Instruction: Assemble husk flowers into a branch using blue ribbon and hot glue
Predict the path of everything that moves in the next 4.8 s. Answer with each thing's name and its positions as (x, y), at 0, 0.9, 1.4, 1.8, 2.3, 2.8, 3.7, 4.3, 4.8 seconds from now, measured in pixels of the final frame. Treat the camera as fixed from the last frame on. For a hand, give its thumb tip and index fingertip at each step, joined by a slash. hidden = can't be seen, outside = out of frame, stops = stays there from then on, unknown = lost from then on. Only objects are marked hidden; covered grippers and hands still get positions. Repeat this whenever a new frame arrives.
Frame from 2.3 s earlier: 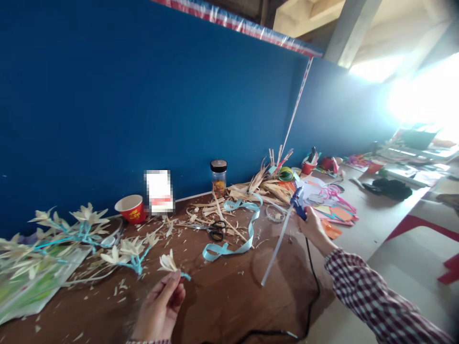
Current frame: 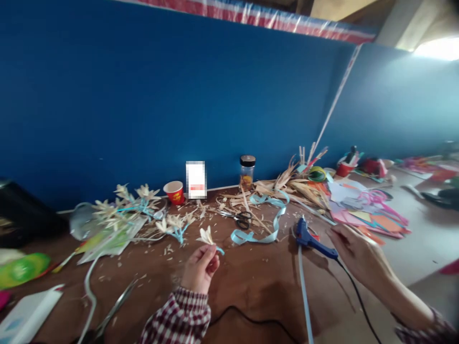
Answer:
single husk flower with blue stem: (208, 238) (163, 285) (127, 280) (158, 237) (187, 228) (191, 229) (201, 234) (204, 238) (206, 234)
husk flower branch with blue stems: (176, 227) (176, 227) (174, 230) (182, 225) (199, 218) (203, 220) stops
left hand: (216, 246)/(212, 248) (171, 296)/(172, 299) (139, 284)/(142, 284) (171, 239)/(169, 244) (198, 230)/(198, 231) (199, 236)/(197, 236) (201, 238)/(201, 237) (205, 241)/(205, 240) (206, 241)/(206, 242)
right hand: (329, 234)/(330, 238) (176, 302)/(179, 308) (179, 247)/(182, 248) (182, 245)/(186, 249) (200, 241)/(204, 241) (204, 243)/(206, 245) (205, 243)/(207, 247) (208, 244)/(211, 248) (208, 242)/(211, 246)

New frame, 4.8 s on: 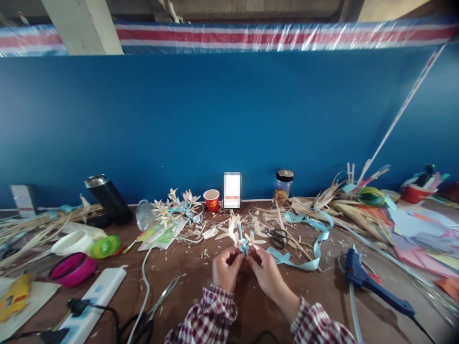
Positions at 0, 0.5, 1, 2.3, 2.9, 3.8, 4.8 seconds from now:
single husk flower with blue stem: (243, 246) (244, 246) (251, 246) (252, 249) (254, 244) (244, 245) (246, 249)
husk flower branch with blue stems: (240, 233) (241, 234) (242, 234) (245, 234) (247, 234) (252, 240) (270, 238)
left hand: (244, 254)/(243, 254) (243, 254)/(244, 255) (242, 257)/(247, 256) (248, 258)/(247, 254) (248, 257)/(246, 253) (247, 256)/(248, 256) (248, 262)/(251, 265)
right hand: (246, 255)/(248, 259) (249, 256)/(249, 260) (250, 260)/(247, 260) (252, 261)/(248, 260) (252, 261)/(250, 260) (251, 255)/(252, 262) (266, 255)/(262, 257)

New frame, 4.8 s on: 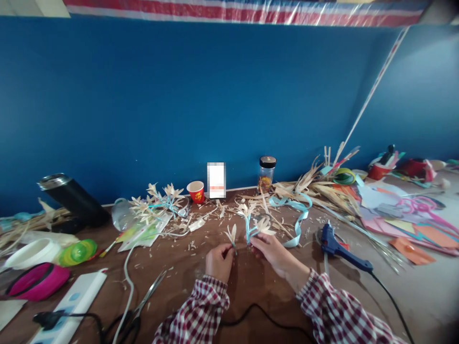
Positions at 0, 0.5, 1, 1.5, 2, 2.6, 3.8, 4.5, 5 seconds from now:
blue hot glue gun: (334, 246) (334, 246) (334, 246) (334, 246) (334, 246) (342, 246) (353, 240) (285, 261) (279, 258)
husk flower branch with blue stems: (252, 223) (253, 224) (252, 225) (251, 220) (242, 218) (247, 221) (251, 221) (255, 219) (257, 219)
left hand: (234, 248)/(237, 250) (233, 249)/(234, 251) (245, 254)/(248, 257) (249, 248)/(248, 247) (245, 246)/(242, 244) (250, 249)/(245, 245) (250, 251)/(247, 250) (250, 252)/(248, 254) (249, 253)/(247, 255)
right hand: (250, 239)/(247, 242) (250, 242)/(248, 244) (249, 242)/(253, 249) (268, 266)/(267, 268) (328, 257)/(328, 249) (363, 257)/(360, 251) (359, 251)/(348, 256) (297, 277)/(284, 268) (287, 271)/(279, 267)

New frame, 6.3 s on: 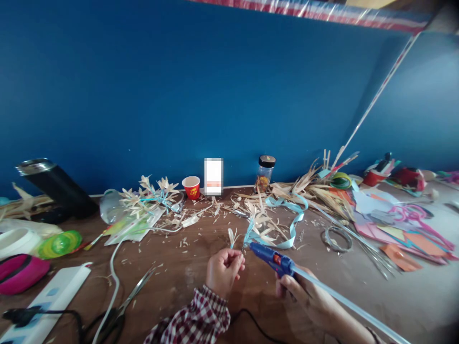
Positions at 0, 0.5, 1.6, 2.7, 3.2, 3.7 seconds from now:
blue hot glue gun: (275, 261) (275, 265) (273, 265) (273, 263) (278, 263) (342, 244)
husk flower branch with blue stems: (255, 220) (258, 226) (255, 223) (255, 222) (253, 219) (225, 213)
left hand: (243, 254)/(242, 256) (238, 256)/(240, 260) (243, 255)/(242, 258) (243, 256)/(243, 259) (245, 254)/(244, 258) (233, 243)/(226, 240)
right hand: (282, 275)/(281, 293) (281, 278)/(285, 296) (281, 279)/(282, 294) (280, 277)/(286, 294) (285, 278)/(289, 287) (348, 258)/(350, 248)

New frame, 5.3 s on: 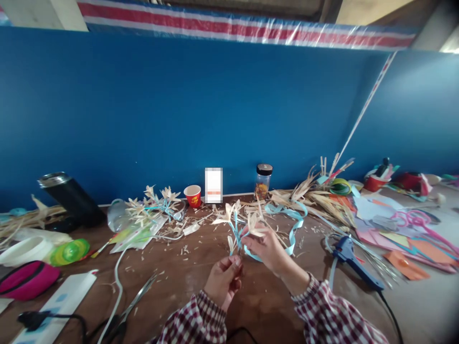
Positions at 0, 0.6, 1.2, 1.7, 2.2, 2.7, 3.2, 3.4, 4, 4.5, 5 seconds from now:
single husk flower with blue stem: hidden (232, 246) (227, 229) (235, 239) (233, 240) (234, 239) (235, 236) (235, 235) (236, 235) (238, 237) (245, 232)
husk flower branch with blue stems: (240, 225) (248, 220) (246, 223) (247, 226) (246, 225) (245, 225) (244, 226) (244, 225) (245, 226) (245, 226) (249, 221)
right hand: (242, 239)/(242, 238) (251, 231)/(248, 232) (247, 235)/(251, 246) (246, 236)/(253, 249) (247, 235)/(250, 247) (246, 238)/(250, 247) (246, 239)/(250, 248) (246, 239)/(250, 248) (246, 238)/(250, 249) (246, 240)/(249, 248) (250, 235)/(253, 244)

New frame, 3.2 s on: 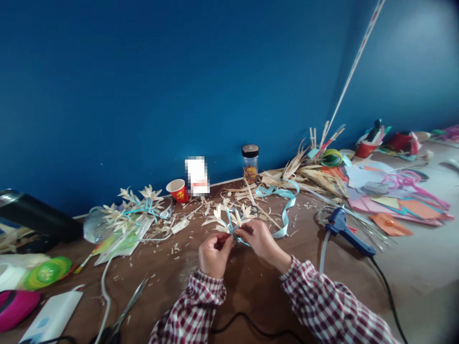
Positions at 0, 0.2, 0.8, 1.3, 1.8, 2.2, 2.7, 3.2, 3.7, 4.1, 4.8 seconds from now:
single husk flower with blue stem: (223, 227) (223, 226) (225, 227) (227, 228) (234, 222) (237, 224) (235, 226) (240, 225) (239, 234) (238, 239) (228, 231)
husk flower branch with blue stems: (231, 216) (231, 215) (232, 216) (232, 216) (236, 210) (230, 216) (227, 218) (227, 219) (229, 221) (229, 223) (222, 220)
left hand: (233, 237)/(229, 237) (233, 237)/(229, 237) (231, 237)/(229, 236) (231, 238)/(230, 237) (229, 234)/(229, 232) (232, 235)/(239, 236) (230, 236)/(240, 239) (232, 236)/(238, 244) (234, 241)/(238, 244) (235, 244)/(236, 249) (227, 242)/(229, 243)
right hand: (234, 230)/(240, 238) (234, 230)/(240, 238) (234, 229)/(240, 239) (235, 230)/(239, 238) (238, 225)/(243, 234) (235, 228)/(237, 235) (233, 231)/(236, 240) (232, 237)/(233, 239) (235, 241)/(233, 240) (235, 244)/(232, 243) (232, 239)/(234, 242)

